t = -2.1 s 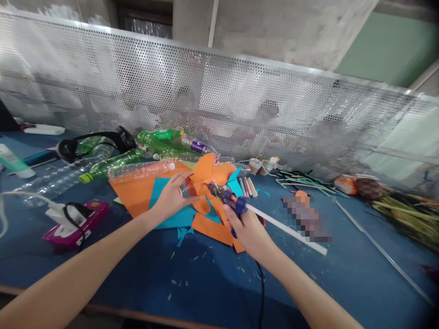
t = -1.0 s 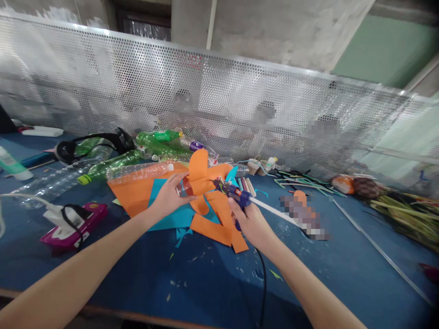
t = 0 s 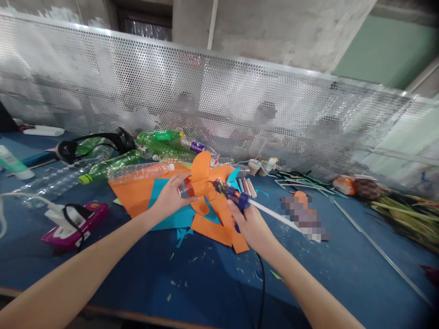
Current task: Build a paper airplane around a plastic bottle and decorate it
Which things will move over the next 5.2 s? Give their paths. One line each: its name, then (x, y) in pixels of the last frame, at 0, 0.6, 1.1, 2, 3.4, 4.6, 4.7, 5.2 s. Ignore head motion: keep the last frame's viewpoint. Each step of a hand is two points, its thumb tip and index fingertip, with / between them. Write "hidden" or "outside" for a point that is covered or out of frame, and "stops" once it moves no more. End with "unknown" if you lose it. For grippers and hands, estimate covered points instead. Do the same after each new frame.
plastic bottle airplane with orange wings and blue tail: (208, 179) (200, 173) (199, 172) (211, 177) (221, 188) (222, 189) (222, 188) (218, 186)
blue hot glue gun: (237, 197) (265, 209) (271, 228) hidden hidden hidden hidden (275, 233)
orange paper rectangle: (212, 229) (212, 229) (212, 229) (226, 194) (226, 193) (226, 193) (226, 194) (220, 190)
left hand: (197, 196)/(192, 175) (191, 187)/(182, 172) (190, 185)/(182, 172) (199, 195)/(193, 174) (210, 210)/(205, 182) (210, 209)/(205, 182) (210, 210)/(205, 181) (206, 206)/(201, 179)
right hand: (227, 200)/(225, 205) (266, 224)/(272, 215) (265, 214)/(276, 221) (242, 193)/(241, 188) (240, 192)/(253, 193) (239, 195)/(244, 195) (237, 197)/(239, 191) (233, 201)/(231, 184)

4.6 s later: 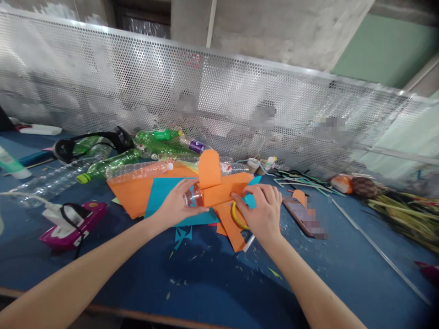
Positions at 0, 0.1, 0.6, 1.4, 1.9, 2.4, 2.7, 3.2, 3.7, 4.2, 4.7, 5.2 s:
plastic bottle airplane with orange wings and blue tail: (221, 187) (221, 187) (217, 185) (223, 191) (223, 193) (223, 194) (221, 193) (217, 186) (213, 184) (213, 184) (218, 200) (213, 202)
orange paper rectangle: (225, 192) (225, 192) (219, 189) (226, 194) (226, 195) (226, 196) (224, 196) (220, 190) (215, 186) (214, 186) (217, 207) (211, 209)
left hand: (209, 208)/(204, 180) (209, 208)/(204, 180) (205, 205)/(200, 178) (210, 212)/(206, 184) (209, 211)/(206, 185) (210, 212)/(208, 187) (209, 210)/(205, 185) (205, 202)/(200, 180) (201, 196)/(197, 180) (200, 196)/(198, 179) (198, 206)/(201, 188) (193, 206)/(199, 189)
right hand: (238, 194)/(243, 193) (236, 195)/(238, 190) (232, 199)/(230, 183) (219, 211)/(208, 196) (221, 212)/(208, 200) (219, 214)/(207, 199) (220, 212)/(207, 197) (227, 203)/(225, 183) (229, 202)/(226, 180) (247, 194)/(239, 183) (247, 196)/(244, 186) (244, 207)/(244, 195)

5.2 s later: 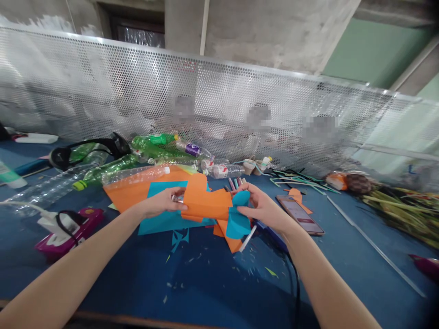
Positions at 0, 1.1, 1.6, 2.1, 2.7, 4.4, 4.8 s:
right hand: (238, 208)/(237, 195) (233, 212)/(229, 216) (239, 215)/(232, 219) (240, 212)/(237, 218) (234, 217)/(231, 216) (230, 212)/(224, 201) (229, 202)/(229, 182)

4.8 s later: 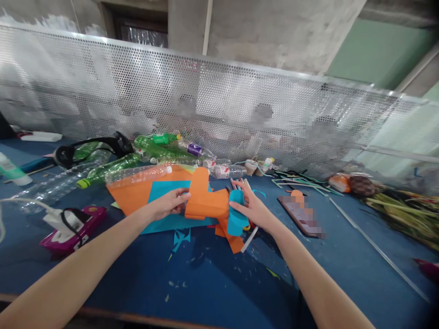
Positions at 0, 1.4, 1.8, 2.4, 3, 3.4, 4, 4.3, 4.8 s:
plastic bottle airplane with orange wings and blue tail: (208, 203) (191, 173) (191, 173) (200, 180) stops
blue hot glue gun: hidden hidden hidden (236, 201) (234, 200) (222, 209) (221, 210) (221, 210) (236, 197)
orange paper rectangle: (207, 210) (193, 177) (194, 177) (202, 185) stops
left hand: (193, 194)/(194, 191) (176, 171)/(177, 182) (181, 177)/(179, 182) (188, 182)/(184, 188) (190, 184)/(187, 188) stops

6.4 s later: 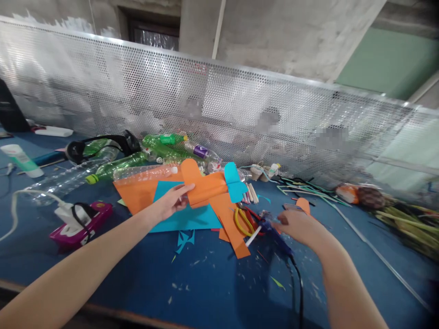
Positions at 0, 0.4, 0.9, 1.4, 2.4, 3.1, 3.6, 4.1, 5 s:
plastic bottle airplane with orange wings and blue tail: (207, 188) (214, 193) (211, 192) (219, 194) (210, 192) (209, 195) (209, 199) (211, 198) (194, 177)
orange paper rectangle: (209, 194) (214, 198) (212, 196) (220, 198) (210, 199) (209, 203) (209, 206) (210, 205) hidden
left hand: (196, 185)/(193, 191) (203, 192)/(200, 193) (203, 190)/(200, 192) (204, 197)/(201, 190) (192, 181)/(188, 196) (189, 179)/(187, 196) (194, 193)/(187, 201) (191, 184)/(191, 194) (176, 170)/(177, 173)
right hand: (270, 214)/(279, 221) (220, 219)/(212, 197) (219, 217)/(222, 193) (249, 203)/(245, 188) (231, 210)/(229, 203) (239, 207)/(242, 187) (238, 210)/(238, 191) (239, 208)/(240, 191) (227, 229)/(229, 224)

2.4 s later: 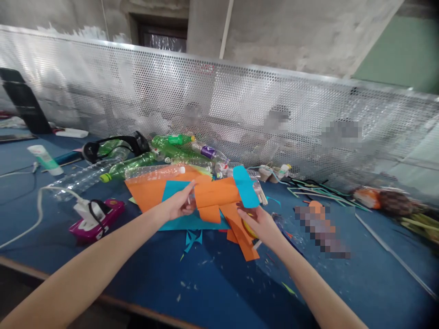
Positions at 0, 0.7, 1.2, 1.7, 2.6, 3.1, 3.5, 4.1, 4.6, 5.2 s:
plastic bottle airplane with orange wings and blue tail: (217, 192) (217, 195) (216, 199) (218, 198) (202, 177) (200, 183) (201, 177) (197, 179) stops
long orange paper offcut: (242, 237) (242, 237) (242, 237) (242, 237) (242, 238) (235, 220) (250, 214) (297, 206) (261, 187) (243, 207)
orange paper sheet with cut edge: (231, 210) (231, 210) (231, 210) (231, 210) (231, 210) (231, 210) (231, 210) (231, 210) (236, 209) (226, 217)
left hand: (199, 181)/(196, 196) (197, 179)/(195, 195) (202, 193)/(195, 201) (199, 184)/(198, 194) (184, 170)/(185, 173) (182, 169)/(183, 171) (180, 173)/(181, 178) (185, 178)/(181, 170) (242, 242)/(247, 232) (228, 228)/(227, 230)
right hand: (239, 211)/(237, 204) (247, 208)/(250, 188) (246, 212)/(246, 192) (247, 209)/(248, 192) (234, 230)/(236, 225) (236, 235)/(230, 215) (249, 210)/(254, 189) (297, 206)/(298, 187) (266, 195)/(263, 184) (256, 208)/(250, 201)

